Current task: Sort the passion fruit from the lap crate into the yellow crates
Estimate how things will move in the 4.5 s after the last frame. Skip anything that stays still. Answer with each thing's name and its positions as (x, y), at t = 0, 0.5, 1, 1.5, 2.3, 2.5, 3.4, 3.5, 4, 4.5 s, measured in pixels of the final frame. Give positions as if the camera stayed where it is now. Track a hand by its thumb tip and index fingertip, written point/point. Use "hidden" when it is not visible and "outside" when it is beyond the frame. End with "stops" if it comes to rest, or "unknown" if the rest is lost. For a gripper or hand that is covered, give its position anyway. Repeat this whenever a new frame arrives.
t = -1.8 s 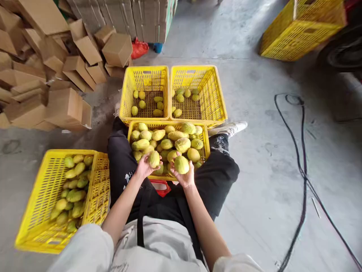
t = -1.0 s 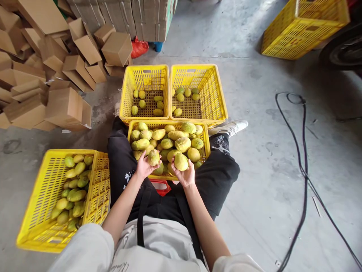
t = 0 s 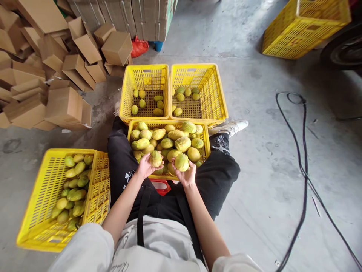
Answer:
larger yellow-green passion fruit: (182, 162) (176, 163) (177, 164) (177, 162) (174, 166) (173, 167) (176, 162) stops
right hand: (188, 160)/(181, 154) (184, 160)/(179, 154) (182, 159)/(175, 155) (184, 158)/(177, 155) (177, 160)/(172, 158) (177, 161)/(171, 158) (182, 158)/(176, 156) stops

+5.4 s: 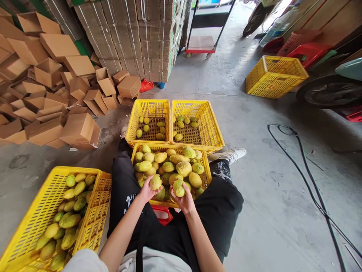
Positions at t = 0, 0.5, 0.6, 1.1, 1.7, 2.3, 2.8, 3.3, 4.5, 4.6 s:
left hand: (154, 175)/(159, 175) (152, 176)/(157, 174) (153, 175)/(158, 175) (153, 174)/(158, 174) (154, 176)/(158, 175) (156, 177)/(160, 178) (153, 174)/(158, 174) (151, 176)/(157, 174) (157, 179)/(162, 181) (158, 179)/(163, 182)

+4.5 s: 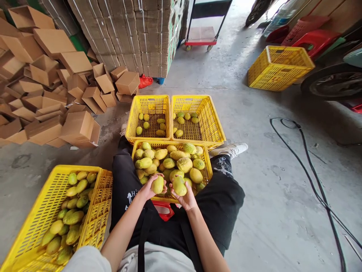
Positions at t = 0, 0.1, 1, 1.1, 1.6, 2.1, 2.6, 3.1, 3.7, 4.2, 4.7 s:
small yellow-green passion fruit: (158, 184) (157, 185) (158, 182) (157, 182) (156, 178) (158, 182) (157, 179) (157, 181) (158, 178) (156, 182) (154, 177)
left hand: (157, 176)/(162, 177) (158, 176)/(163, 178) (158, 175)/(160, 175) (157, 174)/(161, 174) (152, 172)/(158, 169) (158, 176)/(163, 176) (154, 173)/(161, 173) (156, 174)/(159, 174) (155, 173)/(160, 171) (156, 174)/(161, 174) (150, 171)/(156, 170)

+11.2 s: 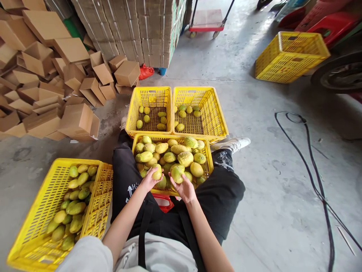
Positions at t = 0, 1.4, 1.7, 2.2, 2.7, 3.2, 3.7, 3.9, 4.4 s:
small yellow-green passion fruit: (157, 172) (159, 171) (159, 173) (157, 173) (159, 176) (156, 175) (159, 179) (159, 175) (157, 176)
left hand: (158, 168)/(159, 167) (155, 166)/(161, 165) (159, 169)/(160, 166) (156, 167)/(159, 165) (159, 168)/(164, 172) (157, 167)/(160, 169) (161, 172)/(164, 174) (156, 167)/(162, 169) (157, 169)/(160, 169)
right hand: (181, 174)/(180, 167) (182, 175)/(179, 168) (184, 174)/(178, 168) (187, 174)/(182, 168) (178, 174)/(173, 170) (183, 174)/(176, 170) (177, 175)/(174, 172) (182, 174)/(176, 170) (182, 174)/(177, 171)

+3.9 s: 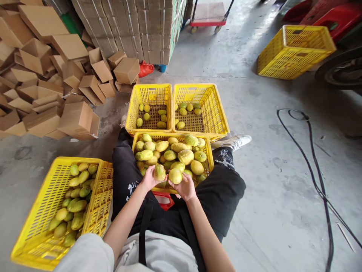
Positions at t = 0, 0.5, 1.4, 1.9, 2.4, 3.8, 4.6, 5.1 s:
small yellow-green passion fruit: (159, 173) (158, 174) (158, 175) (159, 172) (161, 175) (156, 176) (197, 105) (199, 102)
larger yellow-green passion fruit: (175, 176) (179, 179) (180, 177) (177, 173) (177, 176) hidden (169, 109) (169, 109)
left hand: (157, 165)/(162, 167) (158, 167)/(160, 167) (158, 168)/(163, 170) (155, 166)/(163, 166) (161, 169)/(164, 167) (157, 169)/(157, 172) (189, 133)/(192, 126) unknown

